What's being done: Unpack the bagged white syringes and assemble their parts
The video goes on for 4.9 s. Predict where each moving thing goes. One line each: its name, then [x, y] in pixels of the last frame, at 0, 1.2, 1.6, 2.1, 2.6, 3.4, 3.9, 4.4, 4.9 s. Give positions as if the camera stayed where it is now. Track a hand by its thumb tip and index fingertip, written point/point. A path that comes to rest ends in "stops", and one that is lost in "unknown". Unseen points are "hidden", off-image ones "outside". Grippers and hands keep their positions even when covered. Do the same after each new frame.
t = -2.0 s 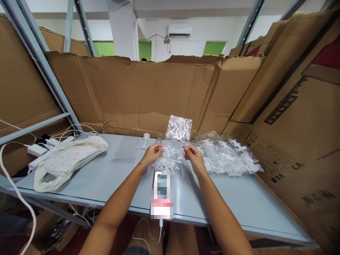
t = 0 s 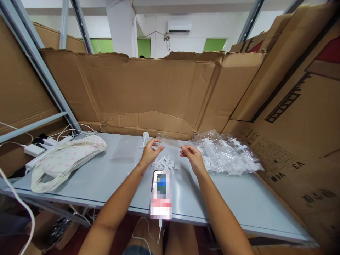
clear plastic bag: [170, 142] [172, 144] [174, 144] [171, 146] [171, 147] [171, 146] [171, 150] [171, 147] [172, 144]
left hand: [164, 147]/[161, 143] [165, 148]/[161, 148] [165, 149]/[167, 144] [164, 149]/[166, 146] [166, 154]/[169, 148] [162, 149]/[162, 151] [169, 156]/[170, 156] [165, 151]/[166, 152] [161, 147]/[162, 149]
right hand: [183, 148]/[181, 149] [183, 147]/[182, 147] [181, 149]/[186, 141] [178, 152]/[175, 149] [179, 152]/[175, 152] [179, 152]/[178, 153] [174, 156]/[171, 155] [178, 153]/[177, 153] [182, 149]/[182, 150]

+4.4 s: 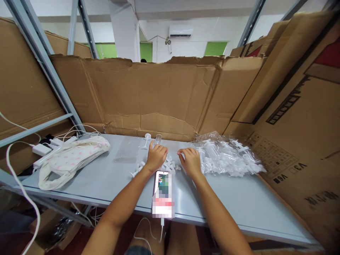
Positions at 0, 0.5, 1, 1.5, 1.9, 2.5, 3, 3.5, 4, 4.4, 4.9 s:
clear plastic bag: [173, 147] [173, 145] [174, 145] [174, 144] [175, 143] [171, 142] [165, 145] [126, 142] [127, 149] stops
left hand: [167, 152]/[167, 153] [163, 148]/[164, 150] [162, 147]/[163, 149] [161, 145]/[163, 145] [164, 147]/[166, 148] [156, 149]/[161, 146] [155, 152]/[154, 143] [113, 151]/[114, 143] [111, 154]/[115, 152] [114, 153]/[119, 149] [116, 154]/[119, 150]
right hand: [179, 153]/[178, 154] [184, 150]/[184, 151] [185, 150]/[184, 151] [189, 146]/[188, 140] [195, 143]/[186, 140] [184, 151]/[183, 141] [174, 156]/[177, 141] [174, 154]/[176, 143] [174, 154]/[174, 146] [174, 155]/[173, 148] [174, 155]/[172, 151]

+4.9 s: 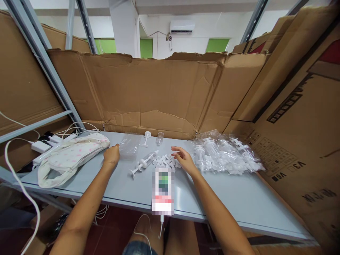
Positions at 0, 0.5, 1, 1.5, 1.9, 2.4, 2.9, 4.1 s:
clear syringe with white plunger: [143, 163] [143, 163] [151, 157] [155, 139] [170, 138] [187, 141] [188, 142] [191, 143]
small white nozzle tip: [157, 152] [157, 152] [159, 151] hidden hidden hidden [171, 152] [169, 151]
left hand: [115, 151]/[118, 148] [146, 157]/[144, 151] [152, 161]/[150, 156] [160, 148]/[170, 141] [171, 150]/[181, 147] [172, 147]/[175, 139] [174, 154]/[172, 151] [171, 153]/[171, 151]
right hand: [174, 153]/[172, 148] [174, 153]/[171, 150] [175, 152]/[173, 150] [177, 150]/[178, 141] [172, 153]/[175, 143] [175, 152]/[178, 145] [179, 149]/[177, 146] [182, 148]/[178, 146]

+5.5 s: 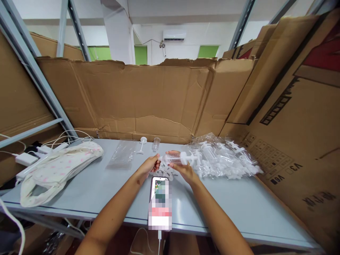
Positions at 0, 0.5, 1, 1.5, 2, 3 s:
clear syringe with white plunger: [179, 157] [185, 155] [189, 152] [182, 151] [168, 161] [167, 159]
left hand: [162, 154]/[158, 164] [165, 155]/[164, 156] [162, 165]/[166, 163] [163, 155]/[165, 151] [164, 157]/[169, 153] [151, 143]/[153, 145]
right hand: [171, 165]/[170, 156] [178, 159]/[176, 149] [180, 155]/[180, 148] [177, 160]/[174, 157] [172, 166]/[164, 167] [169, 169]/[167, 165]

